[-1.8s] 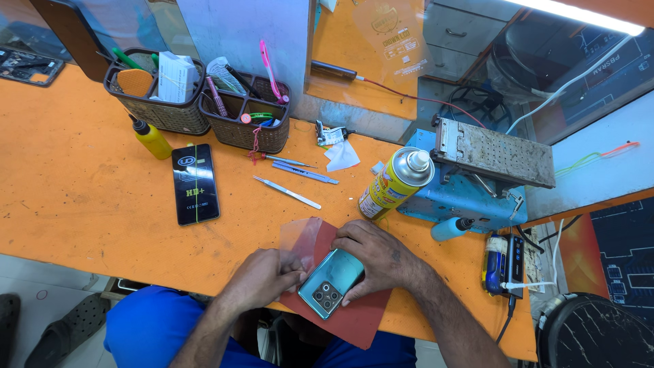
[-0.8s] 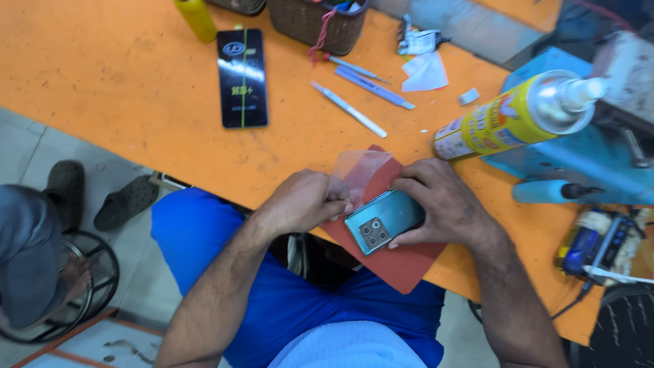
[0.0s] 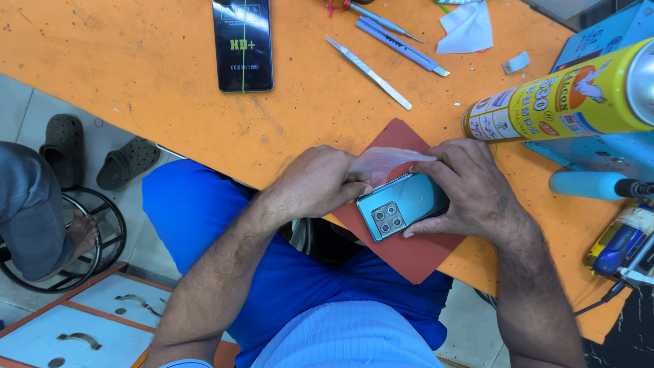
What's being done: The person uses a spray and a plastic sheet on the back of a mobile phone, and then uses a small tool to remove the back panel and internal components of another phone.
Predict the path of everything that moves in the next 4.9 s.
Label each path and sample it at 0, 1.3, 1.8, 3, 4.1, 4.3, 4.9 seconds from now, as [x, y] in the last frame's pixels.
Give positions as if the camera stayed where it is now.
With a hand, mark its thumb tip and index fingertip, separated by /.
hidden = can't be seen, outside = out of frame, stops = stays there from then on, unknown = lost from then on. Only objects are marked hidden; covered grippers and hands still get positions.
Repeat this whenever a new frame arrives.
clear plastic sheet: [386, 166] [365, 146] [370, 149] [377, 153] [376, 141] [381, 143] [400, 159]
yellow spray can: [567, 100] [580, 103] [479, 193] [592, 82] [555, 95] stops
left hand: [368, 192]/[360, 184] [351, 182]/[359, 158] [345, 187]/[360, 161] [349, 190]/[358, 165] [366, 197]/[362, 191] [366, 193]/[363, 193] [367, 188]/[363, 187]
right hand: [411, 236]/[416, 165] [543, 122]/outside [450, 220]/[437, 183] [575, 78]/outside [410, 240]/[408, 176] stops

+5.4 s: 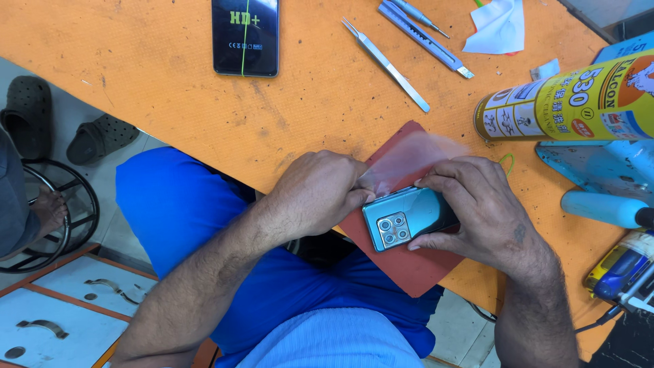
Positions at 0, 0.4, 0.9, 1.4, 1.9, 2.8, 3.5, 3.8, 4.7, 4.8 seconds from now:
teal smartphone body: [411, 215] [413, 215] [419, 211] [422, 213] [425, 205] [428, 198] [429, 191] [435, 195] stops
phone back panel: [412, 216] [414, 216] [420, 212] [423, 214] [425, 205] [428, 200] [428, 202] [434, 211] [431, 247] [432, 250]
clear plastic sheet: [409, 160] [409, 193] [431, 149] [418, 158] [396, 147] [394, 123] [397, 125] [375, 104] [382, 79] [382, 79]
left hand: [372, 198]/[360, 194] [369, 198]/[361, 197] [374, 185]/[366, 176] [371, 197]/[361, 188] [366, 204]/[363, 201] [374, 184]/[369, 193] [370, 186]/[363, 193] [361, 167]/[356, 168] [331, 123]/[305, 52] [335, 124]/[311, 57]
right hand: [415, 249]/[422, 182] [415, 247]/[424, 181] [411, 244]/[431, 177] [410, 246]/[431, 183] [407, 233]/[436, 177] [404, 228]/[443, 173] [408, 231]/[447, 176] [430, 232]/[455, 189] [439, 272]/[442, 263] [437, 276]/[440, 268]

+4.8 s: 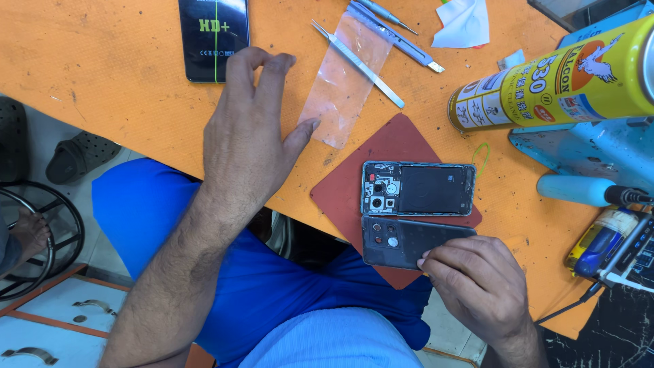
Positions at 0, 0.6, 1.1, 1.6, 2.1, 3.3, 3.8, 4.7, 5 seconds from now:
teal smartphone body: [418, 189] [418, 189] [418, 189] [418, 189] [418, 189] [418, 191] [418, 195] [382, 196] [388, 192]
phone back panel: [419, 244] [418, 266] [400, 236] [351, 101] [356, 101] [343, 104] [343, 104] [350, 108] [357, 113]
clear plastic sheet: [345, 80] [345, 80] [345, 80] [345, 80] [462, 123] [261, 83] [275, 112] [261, 110] [261, 110]
left hand: [316, 125]/[286, 59] [373, 177]/[362, 131] [355, 275]/[358, 234] [343, 152]/[328, 113] [359, 152]/[358, 85] [244, 84]/[240, 79] [271, 113]/[259, 67] [340, 151]/[333, 89] [337, 158]/[334, 86]
right hand: [424, 270]/[426, 262] [423, 290]/[428, 285] [389, 263]/[392, 262] [459, 171]/[491, 154] [460, 168]/[476, 155] [421, 223]/[434, 159] [422, 222]/[430, 171] [340, 227]/[351, 190] [352, 256]/[345, 230]

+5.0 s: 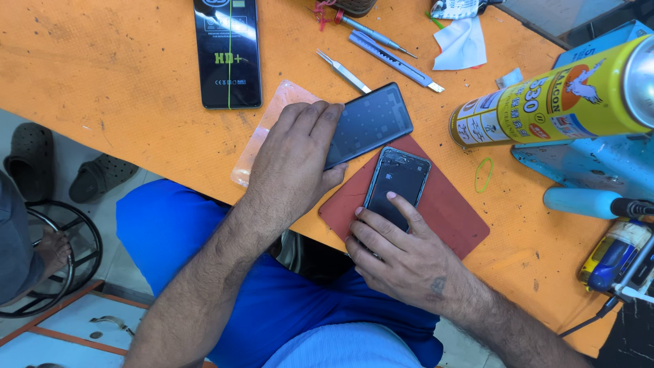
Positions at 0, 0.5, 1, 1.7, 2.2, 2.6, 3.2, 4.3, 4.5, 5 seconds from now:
teal smartphone body: [391, 202] [409, 211] [412, 214] [411, 210] [426, 210] [427, 217] [421, 220] stops
phone back panel: [357, 129] [368, 140] [381, 132] stops
small screwdriver with red cap: [375, 36] [375, 36] [375, 36] [388, 31] [343, 152] [363, 162] [395, 178] hidden hidden hidden
left hand: [341, 171]/[335, 106] [350, 180]/[354, 124] [363, 33]/[366, 24] [365, 30]/[362, 22] [356, 159]/[354, 134] [369, 183]/[387, 138] [396, 182]/[418, 134] [405, 182]/[416, 138] [389, 194]/[428, 167] [390, 203]/[419, 183]
right hand: [359, 265]/[351, 240] [386, 296]/[397, 277] [406, 183]/[436, 146] [392, 230]/[410, 181] [410, 215]/[417, 165] [403, 198]/[408, 173] [404, 198]/[409, 179] [406, 183]/[410, 157] [411, 180]/[414, 160] [414, 184]/[422, 172]

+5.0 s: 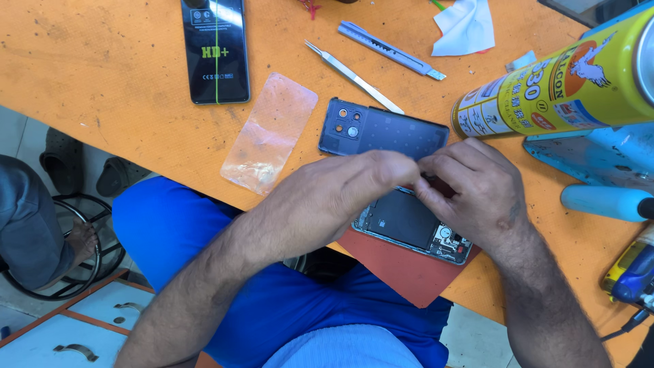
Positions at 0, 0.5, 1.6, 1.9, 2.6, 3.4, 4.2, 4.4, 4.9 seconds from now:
left hand: [377, 205]/[404, 184] [378, 195]/[411, 166] [386, 184]/[392, 140] [382, 185]/[394, 139] [400, 184]/[395, 138] [385, 218]/[431, 194] [393, 192]/[420, 168] [394, 195]/[421, 169] [399, 193]/[417, 160]
right hand: [412, 181]/[421, 169] [400, 189]/[416, 178] [397, 192]/[401, 171] [396, 194]/[397, 174] [397, 187]/[400, 171] [410, 166]/[408, 148] [406, 181]/[407, 161] [399, 192]/[410, 172] [400, 193]/[410, 167]

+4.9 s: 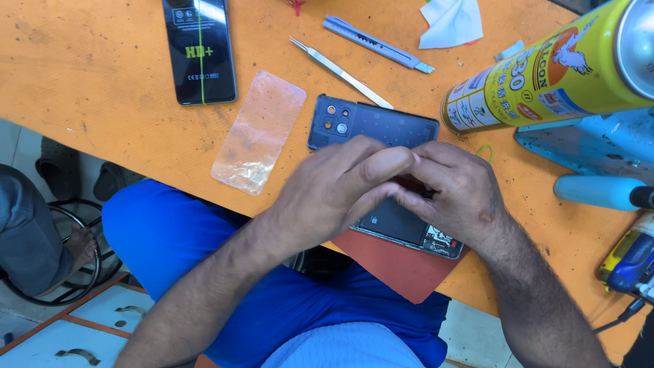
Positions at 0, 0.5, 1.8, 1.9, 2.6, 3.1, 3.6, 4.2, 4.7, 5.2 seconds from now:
teal smartphone body: [404, 220] [399, 218] [404, 219] [404, 219] [404, 219] [404, 219] [411, 232] [421, 237] [423, 248] [429, 257]
left hand: [386, 193]/[400, 160] [386, 190]/[406, 158] [382, 192]/[382, 147] [377, 201]/[388, 154] [366, 212]/[402, 185] [365, 210]/[404, 179] [374, 220]/[418, 198] [377, 214]/[413, 178] [380, 217]/[406, 182] [391, 221]/[392, 202]
right hand: [390, 191]/[398, 166] [388, 190]/[396, 168] [394, 170]/[398, 159] [400, 157]/[405, 146] [404, 158]/[405, 142] [402, 157]/[404, 141] [387, 198]/[388, 181] [378, 209]/[373, 177] [382, 208]/[387, 190] [375, 211]/[385, 194]

